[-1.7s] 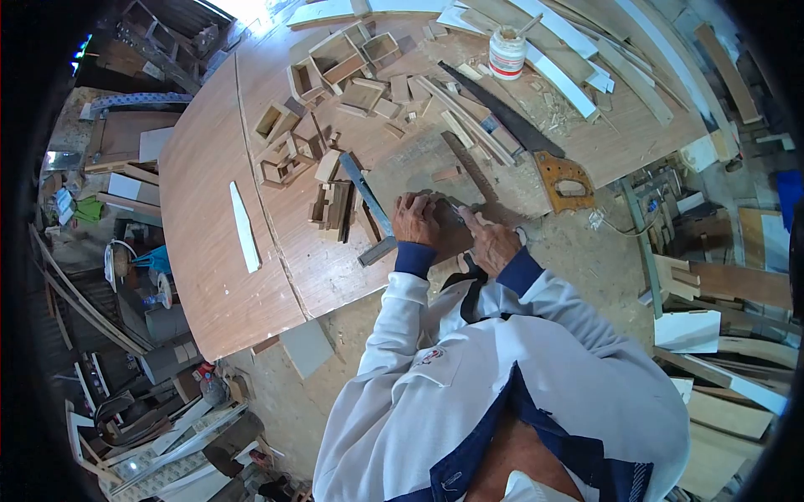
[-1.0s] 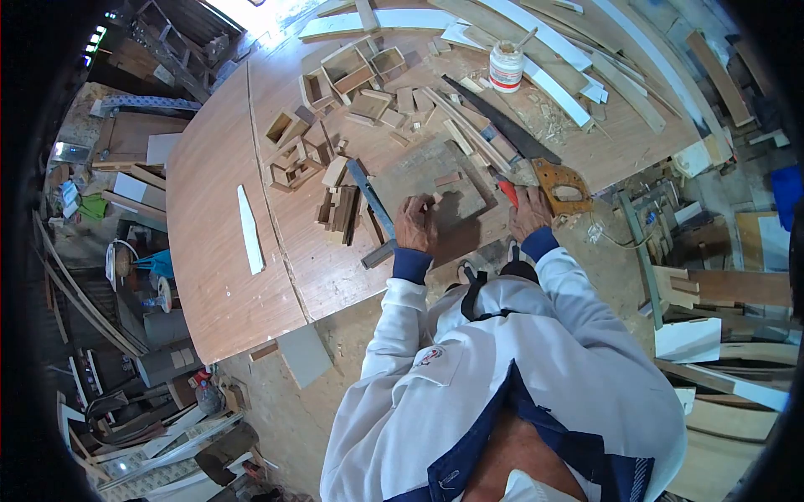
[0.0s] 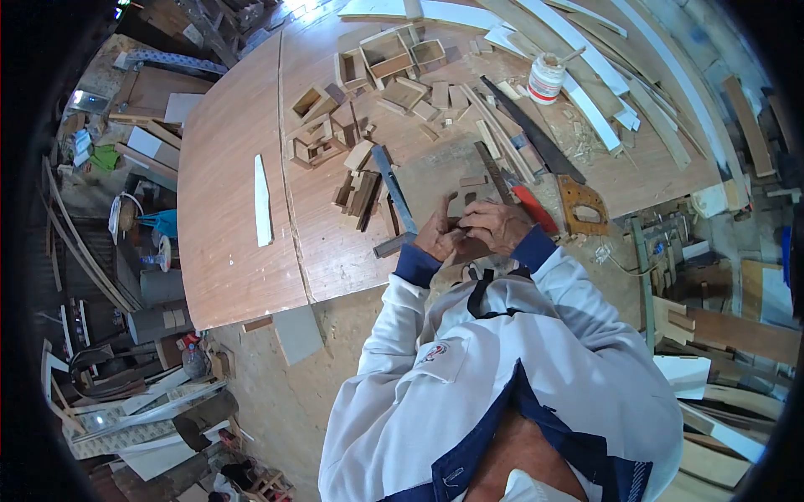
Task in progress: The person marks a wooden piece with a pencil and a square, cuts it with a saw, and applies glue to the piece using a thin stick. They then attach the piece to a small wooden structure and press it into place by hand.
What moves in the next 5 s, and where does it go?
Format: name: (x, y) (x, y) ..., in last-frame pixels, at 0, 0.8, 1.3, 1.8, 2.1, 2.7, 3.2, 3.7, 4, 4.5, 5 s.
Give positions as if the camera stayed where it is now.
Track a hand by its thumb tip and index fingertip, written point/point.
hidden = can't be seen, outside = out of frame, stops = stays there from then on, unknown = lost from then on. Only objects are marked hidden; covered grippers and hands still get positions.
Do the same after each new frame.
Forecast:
small wooden block: (456, 226) (484, 201) (479, 192) (462, 186) (461, 181) (495, 166) (505, 174) (492, 173) (481, 171) (464, 160) (451, 166)
small narrow wooden frame structure: (350, 191) (348, 196) (351, 195) (354, 196) (352, 195) (385, 192) (431, 192) stops
left hand: (461, 236)/(458, 197) (368, 213)/(317, 202) (359, 217)/(316, 201) (355, 216)/(318, 206) (360, 214)/(317, 207) (390, 216)/(349, 194) (428, 218)/(391, 185) stops
right hand: (473, 235)/(465, 226) (490, 205)/(488, 197) (482, 195)/(480, 186) (465, 188)/(463, 181) (464, 183)/(461, 175) (495, 172)/(494, 160) (511, 176)/(505, 169) (493, 173)/(500, 165) (468, 173)/(484, 164) (455, 165)/(468, 158) (456, 171)/(452, 163)

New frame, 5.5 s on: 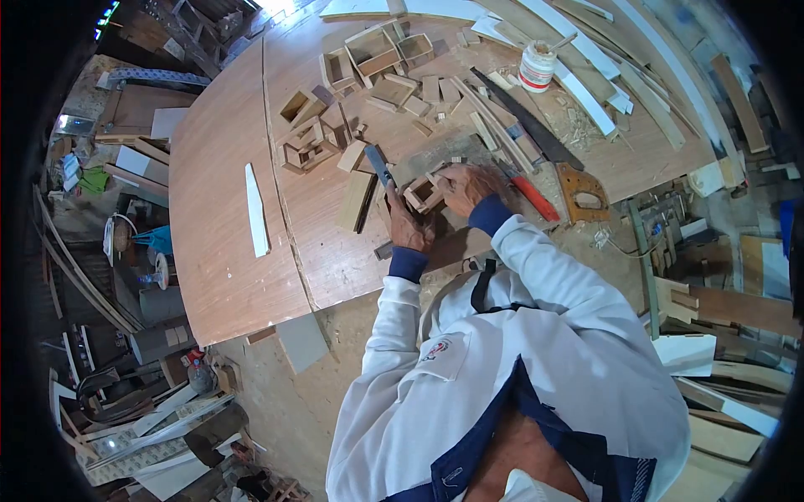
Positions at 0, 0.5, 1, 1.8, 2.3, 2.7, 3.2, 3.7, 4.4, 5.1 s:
small wooden block: (436, 181) (437, 184) (436, 180) (462, 159) (484, 164) (485, 171) (505, 131) (512, 138) (512, 150) (516, 150)
thin wooden glue stick: (563, 43) (563, 43) (563, 43) (563, 43) (565, 43) (577, 29) (602, 90) (562, 148) (562, 163) (567, 154)
left hand: (433, 211)/(391, 181) (428, 215)/(389, 182) (429, 217)/(390, 183) (458, 166)/(462, 168) (484, 172)/(486, 173) (486, 180)/(486, 174) (500, 140)/(504, 132) (508, 147)/(509, 138) (505, 158)/(508, 151) (509, 160)/(510, 152)
right hand: (442, 180)/(442, 178) (447, 184)/(440, 180) (438, 181)/(441, 177) (481, 162)/(479, 157) (562, 41)/(572, 40) (600, 22)/(598, 23) (620, 138)/(613, 134) (606, 174)/(602, 163) (599, 190)/(599, 177) (599, 187)/(601, 180)

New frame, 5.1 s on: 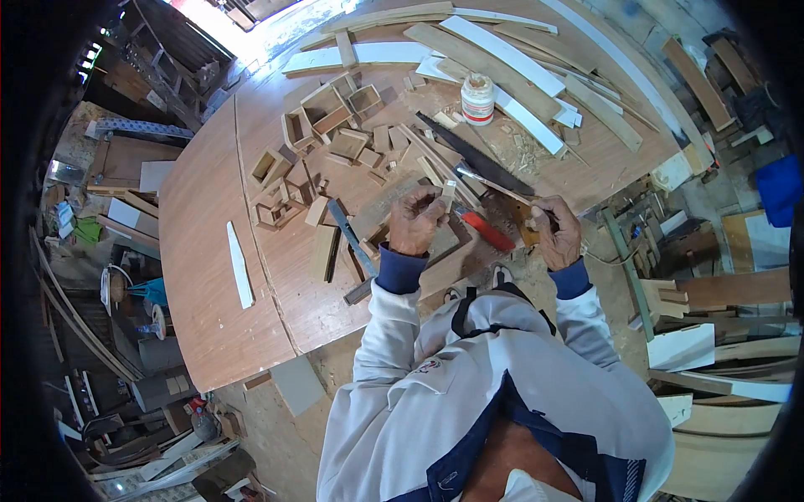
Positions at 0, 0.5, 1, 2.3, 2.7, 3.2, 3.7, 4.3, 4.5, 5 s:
small wooden block: (448, 192) (451, 195) (449, 199) (435, 201) (436, 203) (444, 207) (449, 209) (450, 214) (465, 226) (457, 227)
thin wooden glue stick: (498, 187) (494, 191) (486, 200) (487, 214) (478, 223) (485, 224) (492, 228) (513, 187) (525, 128) (503, 71)
left hand: (442, 202)/(444, 195) (444, 204)/(448, 199) (442, 207)/(445, 203) (432, 207)/(435, 206) (431, 207)/(433, 210) (438, 206)/(439, 212) (443, 210)/(445, 215) (444, 216)/(445, 220) (464, 230)/(462, 235) (456, 231)/(453, 238)
right hand: (535, 212)/(537, 204) (533, 211)/(532, 201) (529, 217)/(527, 207) (530, 230)/(524, 214) (529, 233)/(520, 220) (536, 230)/(524, 218) (535, 222)/(529, 219) (551, 203)/(546, 196) (562, 145)/(560, 138) (529, 65)/(527, 65)

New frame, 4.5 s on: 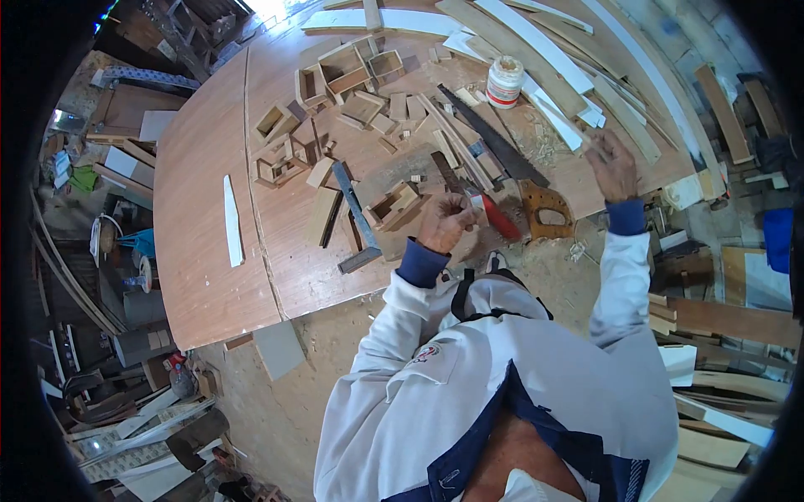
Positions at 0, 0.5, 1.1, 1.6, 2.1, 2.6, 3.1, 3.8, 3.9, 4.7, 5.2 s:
small wooden block: (479, 208) (470, 208) (462, 211) (459, 214) (459, 210) (447, 158) (448, 153) (452, 164) (454, 164) (449, 156) (456, 167)
thin wooden glue stick: (559, 119) (541, 60) (513, 56) (509, 58) (530, 46) (544, 135) (504, 181) (501, 184) (502, 185) (511, 174) (511, 184)
left hand: (477, 212)/(473, 217) (468, 211)/(464, 218) (463, 214)/(457, 220) (457, 219)/(453, 225) (459, 213)/(455, 221) (441, 160)/(444, 171) (439, 153)/(442, 158) (445, 165)/(444, 170) (447, 166)/(446, 171) (446, 156)/(447, 164) (446, 168)/(448, 173)
right hand: (589, 143)/(588, 137) (568, 58)/(566, 57) (520, 54)/(523, 46) (506, 59)/(511, 49) (551, 26)/(554, 27) (575, 163)/(566, 163) (550, 203)/(542, 186) (549, 197)/(539, 183) (550, 197)/(541, 184) (564, 201)/(554, 182) (557, 202)/(550, 191)

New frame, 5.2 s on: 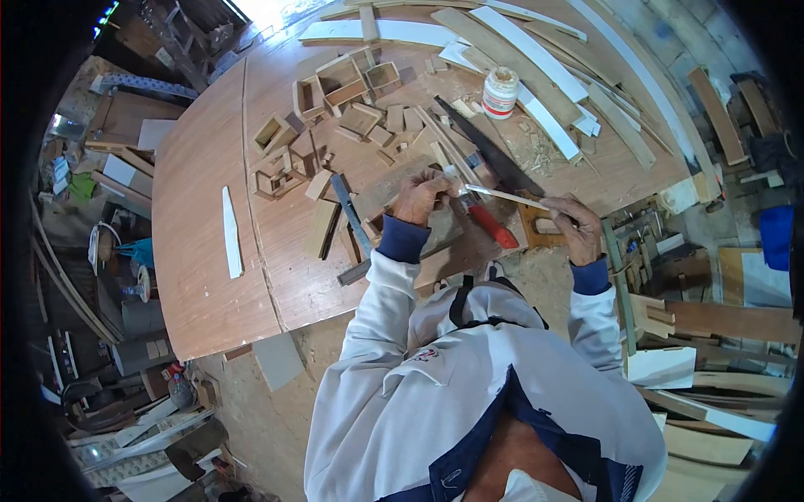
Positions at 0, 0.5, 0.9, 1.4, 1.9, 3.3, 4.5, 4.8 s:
small wooden block: (454, 179) (452, 182) (450, 180) (451, 184) (453, 187) (440, 168) (434, 172) (432, 172)
thin wooden glue stick: (507, 196) (501, 203) (496, 197) (497, 198) (494, 201) (499, 191) (479, 201) (486, 194)
left hand: (444, 180)/(446, 185) (443, 182)/(444, 188) (440, 184)/(441, 186) (441, 186)/(441, 190) (446, 190)/(445, 193) (437, 176)/(439, 177) (430, 178)/(431, 180) (428, 180)/(428, 180)
right hand: (553, 212)/(546, 202) (542, 211)/(538, 201) (541, 203)/(537, 196) (538, 202)/(534, 194) (536, 206)/(532, 197) (532, 213)/(524, 222) (514, 218)/(514, 220) (522, 216)/(523, 213)

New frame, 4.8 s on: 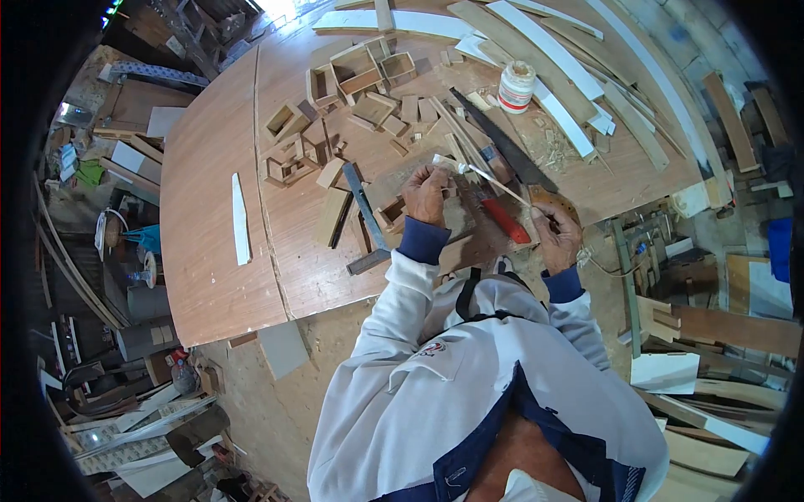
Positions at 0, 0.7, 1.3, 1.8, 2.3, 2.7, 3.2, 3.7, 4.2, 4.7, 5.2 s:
left hand: (443, 171)/(443, 171) (445, 170)/(447, 171) (450, 175)/(451, 174) (448, 175)/(447, 176) (447, 175)/(447, 175) (446, 176)/(447, 176) (450, 176)/(451, 176) (449, 176)/(450, 178) (462, 175)/(460, 178) (448, 174)/(452, 177) (448, 175)/(451, 176)

